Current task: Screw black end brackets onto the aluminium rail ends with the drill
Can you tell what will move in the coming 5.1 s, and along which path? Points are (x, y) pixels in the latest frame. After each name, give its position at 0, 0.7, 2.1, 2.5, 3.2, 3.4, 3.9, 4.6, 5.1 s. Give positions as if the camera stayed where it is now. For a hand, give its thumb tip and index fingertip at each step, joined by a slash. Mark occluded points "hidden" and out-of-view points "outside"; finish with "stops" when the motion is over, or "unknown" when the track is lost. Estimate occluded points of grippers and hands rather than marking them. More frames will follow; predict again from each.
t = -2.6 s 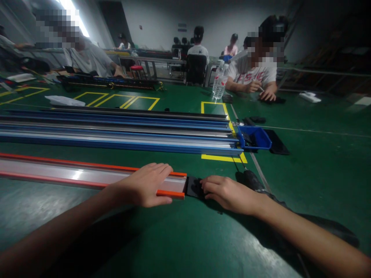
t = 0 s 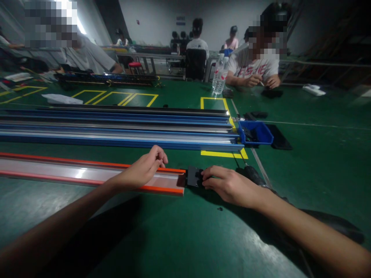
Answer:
black end bracket: (195, 178) (185, 179) (187, 185) stops
orange-edged aluminium rail: (90, 174) (68, 183) (86, 173) (90, 172) (86, 175) (88, 174) (98, 174) (80, 180) (80, 180)
black cordless drill: (278, 203) (278, 203) (278, 203) (278, 203) (278, 203) (278, 203) (278, 203) (284, 218) (285, 269)
left hand: (164, 159)/(163, 161) (190, 196)/(192, 159) (185, 197)/(193, 172) (185, 197)/(193, 172) (183, 196)/(193, 170) (182, 195)/(191, 168) (181, 194)/(191, 166) (217, 211)/(218, 213) (209, 232)/(213, 226)
right hand: (208, 185)/(202, 188) (197, 194)/(196, 193) (202, 203)/(191, 195) (211, 184)/(202, 177) (213, 181)/(206, 176) (214, 178)/(208, 173) (306, 200)/(279, 178) (293, 220)/(273, 199) (323, 276)/(284, 237)

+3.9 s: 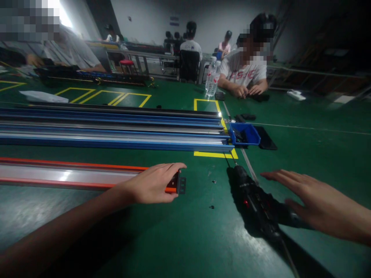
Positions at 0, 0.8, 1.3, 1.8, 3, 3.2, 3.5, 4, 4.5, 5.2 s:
orange-edged aluminium rail: (88, 176) (70, 182) stops
black cordless drill: (260, 206) (265, 211) (264, 253) (246, 255) hidden hidden (312, 208) (308, 203) (269, 191) (264, 184)
small black screw: (212, 207) hidden hidden hidden hidden hidden hidden hidden (182, 161) (186, 162)
left hand: (175, 194)/(185, 167) (209, 210)/(210, 211) (201, 229)/(204, 224) (196, 231)/(200, 227) (200, 216)/(203, 211) (208, 202)/(208, 200) (208, 188)/(207, 186) (202, 182)/(190, 177) (181, 166)/(181, 159) (182, 161)/(186, 162)
right hand: (287, 196)/(264, 176) (276, 214)/(260, 196) (300, 261)/(268, 229) (282, 270)/(251, 234) unknown

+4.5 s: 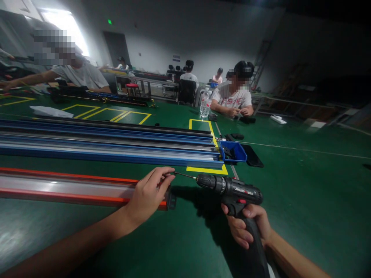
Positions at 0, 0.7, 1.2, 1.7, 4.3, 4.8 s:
orange-edged aluminium rail: (84, 189) (84, 189) (84, 189) (84, 189) (84, 189) (86, 181)
black cordless drill: (238, 194) (237, 194) (237, 194) (239, 195) (242, 193) (238, 184)
left hand: (172, 178)/(173, 171) (173, 173)/(177, 175) (174, 176)/(175, 175) (172, 176)/(176, 174) (171, 227)/(181, 199) (169, 203)/(173, 189)
right hand: (244, 212)/(226, 210) (242, 212)/(227, 212) (244, 212)/(230, 212) (244, 212)/(230, 212) (244, 205)/(233, 209) (238, 194)/(229, 200)

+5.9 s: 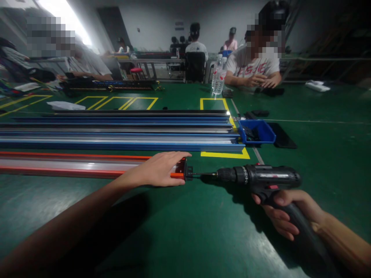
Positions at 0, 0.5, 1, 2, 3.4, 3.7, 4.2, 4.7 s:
black cordless drill: (270, 178) (268, 180) (266, 181) (264, 182) (264, 182) (264, 182) (308, 187) (262, 223)
left hand: (184, 182)/(190, 157) (184, 180)/(187, 162) stops
right hand: (275, 200)/(259, 201) (273, 203)/(258, 203) (273, 203)/(257, 203) (270, 204)/(252, 204) (270, 202)/(256, 205) (269, 203)/(255, 205) (298, 209)/(280, 199) (288, 229)/(262, 202)

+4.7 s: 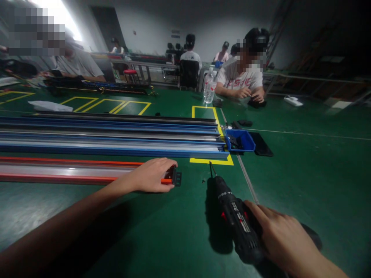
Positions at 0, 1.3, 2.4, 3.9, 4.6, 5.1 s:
orange-edged aluminium rail: (87, 171) (78, 168) (78, 168) (78, 168) (78, 168) (68, 171)
black cordless drill: (241, 224) (233, 223) (233, 223) (233, 223) (235, 228) (242, 232)
left hand: (172, 186)/(176, 168) (173, 188)/(179, 153) (169, 187)/(177, 155) (172, 189)/(182, 156) (174, 186)/(180, 159) (173, 186)/(176, 167)
right hand: (261, 228)/(241, 205) (251, 144)/(263, 146) (257, 147)/(262, 141) (264, 244)/(239, 205) (266, 238)/(241, 210) (269, 228)/(247, 211)

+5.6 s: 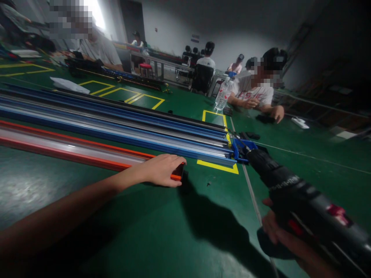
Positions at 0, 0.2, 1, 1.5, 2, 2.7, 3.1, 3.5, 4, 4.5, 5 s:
orange-edged aluminium rail: (90, 152) (89, 153) (104, 154) (105, 154) (104, 154) (103, 156) (104, 155) stops
black cordless drill: (307, 212) (288, 202) (259, 197) (256, 199) (253, 199) (252, 199) (251, 198) stops
right hand: (275, 225)/(266, 200) (272, 220)/(254, 200) (260, 216)/(242, 209) (260, 218)/(245, 213) (257, 221)/(241, 216) (255, 221)/(241, 214) (254, 220)/(239, 215) stops

